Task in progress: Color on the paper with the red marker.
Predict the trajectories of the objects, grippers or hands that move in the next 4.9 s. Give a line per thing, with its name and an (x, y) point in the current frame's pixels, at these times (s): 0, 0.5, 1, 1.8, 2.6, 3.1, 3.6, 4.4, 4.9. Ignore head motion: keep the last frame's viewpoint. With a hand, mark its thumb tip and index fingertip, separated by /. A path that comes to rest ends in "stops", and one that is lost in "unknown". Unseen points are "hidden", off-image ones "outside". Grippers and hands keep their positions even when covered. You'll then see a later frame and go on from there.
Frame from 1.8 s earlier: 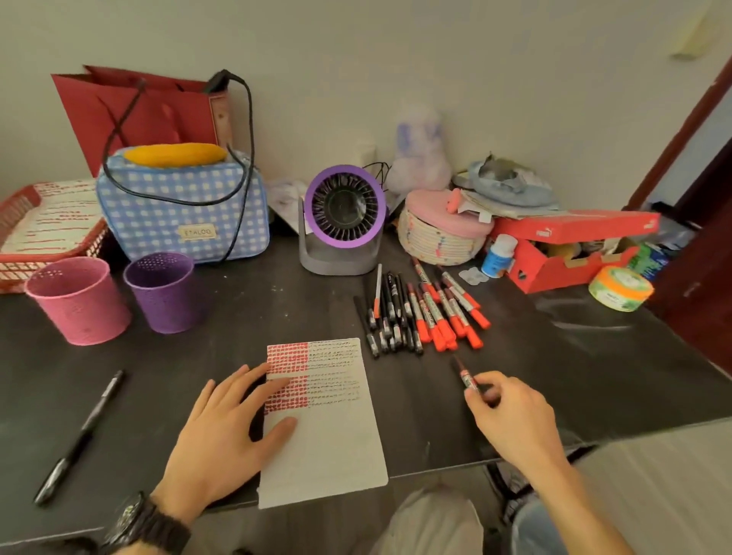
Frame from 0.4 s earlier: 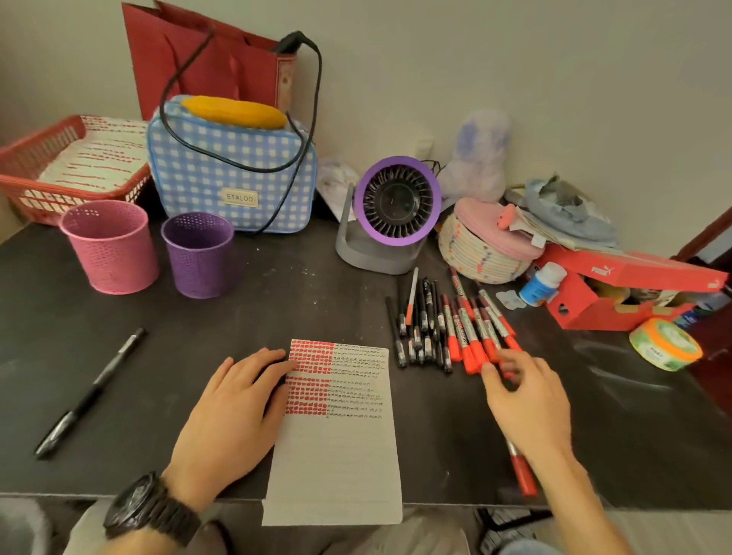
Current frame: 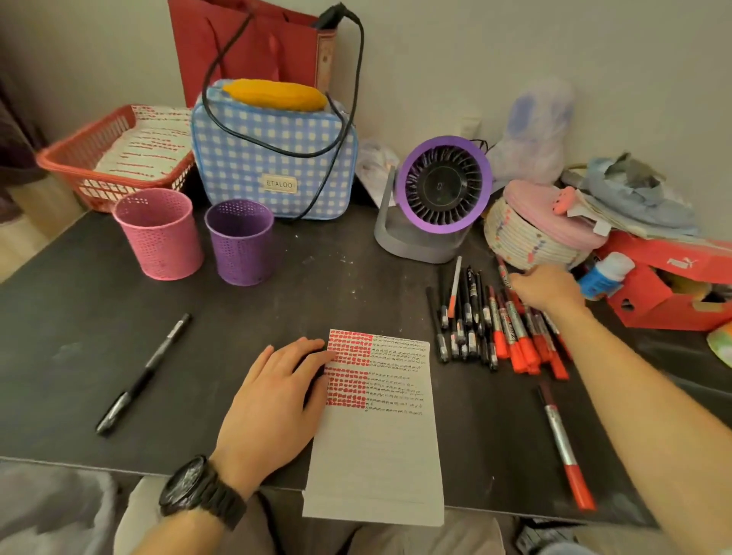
red marker: (508, 281) (507, 244) (505, 384) (405, 527) (470, 419) (396, 370) (387, 389) stops
red marker cap: (517, 303) (492, 332) (447, 384) hidden (297, 373) (306, 376) stops
left hand: (327, 377)/(335, 349) (327, 379)/(332, 355) (328, 366)/(334, 339) (367, 482)/(348, 552) (320, 374)/(320, 382) (338, 429)/(310, 391) (336, 412)/(309, 386) stops
right hand: (509, 272)/(524, 289) (506, 251)/(514, 258) (507, 377)/(511, 372) (461, 458)/(464, 526) (516, 388)/(446, 396) (364, 341)/(360, 364) (356, 372)/(361, 400) stops

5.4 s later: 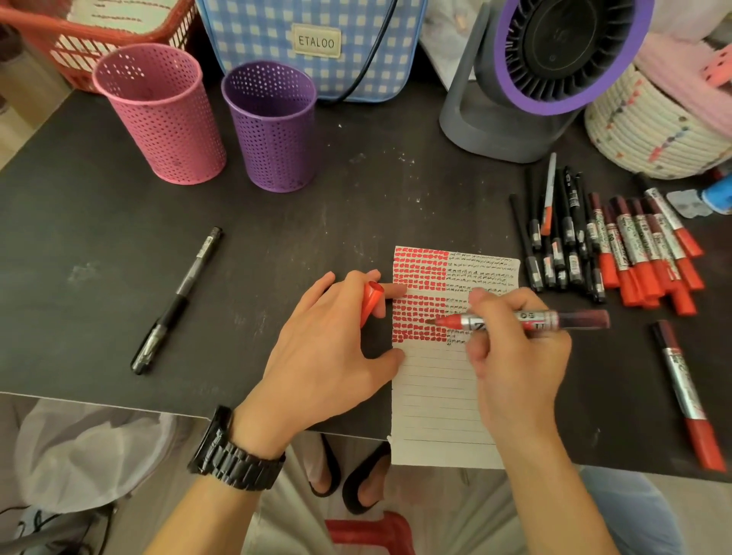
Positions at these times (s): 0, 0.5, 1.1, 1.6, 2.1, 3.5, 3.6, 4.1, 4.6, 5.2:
red marker: (520, 322) (694, 404) outside outside outside outside outside outside (731, 529) outside
red marker cap: (371, 300) (377, 325) outside outside outside hidden hidden outside outside outside
left hand: (406, 353)/(375, 323) (399, 323)/(393, 334) (436, 507)/(430, 463) (471, 549)/(463, 506) (483, 535)/(482, 507) (382, 368)/(364, 483) (407, 370)/(378, 491) (422, 414)/(443, 445) (543, 476)/(549, 458) (393, 313)/(392, 276)
right hand: (472, 291)/(485, 330) (634, 361)/(561, 339) (643, 538)/(595, 536) outside outside outside outside (494, 525)/(468, 518) (596, 449)/(585, 404) (712, 379)/(715, 364)

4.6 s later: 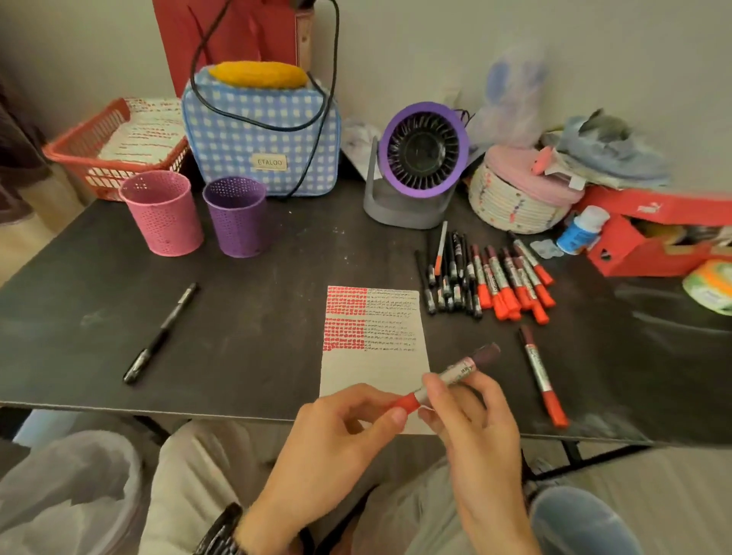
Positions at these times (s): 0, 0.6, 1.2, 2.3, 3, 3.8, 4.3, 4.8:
red marker: (448, 377) (576, 366) (560, 375) stops
red marker: hidden hidden hidden (517, 274) (508, 256) (416, 395) (410, 412) (429, 408)
red marker cap: (406, 404) (592, 403) (574, 409) stops
red marker cap: hidden hidden hidden hidden (502, 289) (364, 398) (357, 412) (351, 426)
left hand: (404, 407)/(410, 397) (322, 330)/(326, 308) (327, 329)/(328, 306) (332, 328)/(332, 302) (332, 328)/(330, 300) (354, 365)/(368, 393) (364, 375)/(346, 425) (334, 393)/(310, 423)
right hand: (433, 384)/(442, 368) (560, 361)/(566, 353) (554, 365)/(555, 364) (515, 278)/(520, 272) (499, 257)/(505, 262) (392, 408)/(391, 379) (442, 370)/(435, 398) (475, 343)/(483, 398)

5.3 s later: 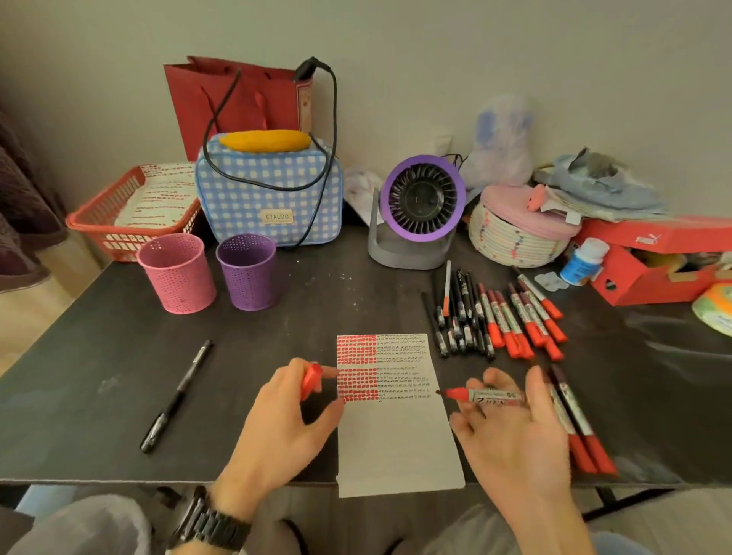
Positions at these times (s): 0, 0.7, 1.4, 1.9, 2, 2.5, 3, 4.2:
red marker: (498, 397) (408, 372) (404, 388) (403, 390) (404, 389) (405, 389) (405, 388) (505, 502)
red marker cap: (311, 379) (326, 392) (324, 388) (323, 388) (323, 388) (324, 388) (324, 388) (347, 469)
left hand: (345, 400)/(333, 383) (362, 429)/(338, 393) (360, 427)/(327, 399) (360, 427)/(326, 397) (360, 427)/(326, 397) (360, 427)/(330, 401) (360, 427)/(327, 401) (364, 477)/(355, 440)
right hand: (530, 361)/(483, 376) (379, 355)/(377, 361) (374, 379)/(375, 396) (373, 383)/(377, 402) (373, 383)/(376, 402) (373, 382)/(377, 401) (377, 380)/(380, 400) (511, 495)/(496, 495)

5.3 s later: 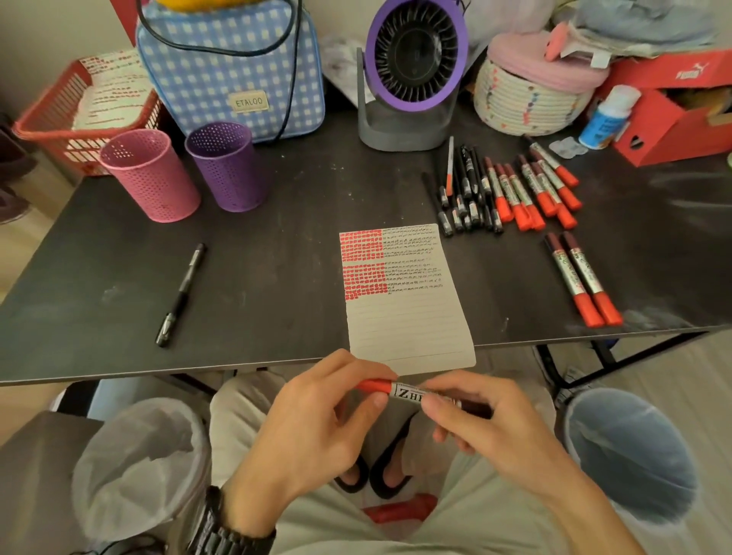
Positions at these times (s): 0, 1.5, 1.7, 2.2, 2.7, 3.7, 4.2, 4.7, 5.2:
red marker: (421, 397) (516, 251) (560, 244) (612, 273) (608, 278) stops
red marker: (552, 165) (552, 165) (552, 165) (552, 165) (552, 165) (558, 170) (563, 152) (396, 260) (462, 309)
red marker cap: (375, 387) (475, 278) (528, 282) (632, 304) (628, 313) stops
red marker cap: (567, 177) (567, 177) (567, 177) (567, 177) (567, 177) (567, 194) (567, 203) (393, 311) (400, 330)
left hand: (384, 396)/(398, 378) (473, 279)/(477, 260) (428, 264)/(411, 229) (344, 269)/(331, 239) (345, 269)/(332, 238) (342, 270)/(340, 242) (341, 269)/(344, 244) (403, 258)/(413, 251) (434, 317)/(410, 363)
right hand: (425, 397)/(410, 391) (494, 261)/(485, 237) (552, 242)/(548, 224) (603, 272)/(602, 268) (598, 271)/(605, 272) (562, 184)/(557, 185) (558, 174)/(559, 151) (404, 324)/(411, 312) (482, 275)/(477, 296)

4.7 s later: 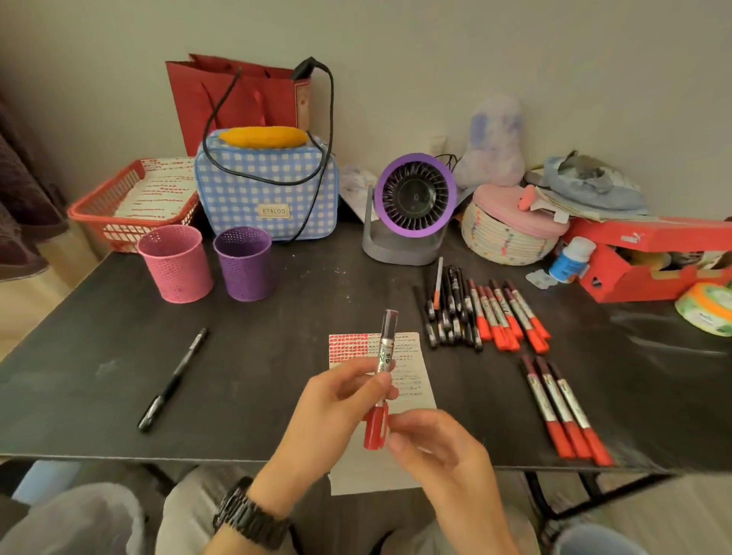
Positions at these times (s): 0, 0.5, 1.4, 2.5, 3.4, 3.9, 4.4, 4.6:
red marker: (382, 378) (435, 437) (443, 367) (376, 370) (373, 369) (373, 369) (400, 353) (425, 349)
red marker cap: (375, 427) (380, 449) (309, 360) (305, 358) (307, 358) (307, 358) (308, 362) (308, 364)
left hand: (388, 375)/(398, 368) (412, 437)/(386, 483) (347, 408)/(325, 372) (349, 418)/(319, 365) (350, 420)/(319, 365) (350, 419)/(320, 364) (351, 422)/(323, 370) (342, 407)/(321, 380)
right hand: (384, 440)/(392, 427) (457, 402)/(452, 421) (456, 337)/(437, 356) (361, 373)/(363, 390) (360, 371)/(364, 391) (361, 370)/(365, 390) (386, 339)/(395, 363) (420, 339)/(407, 339)

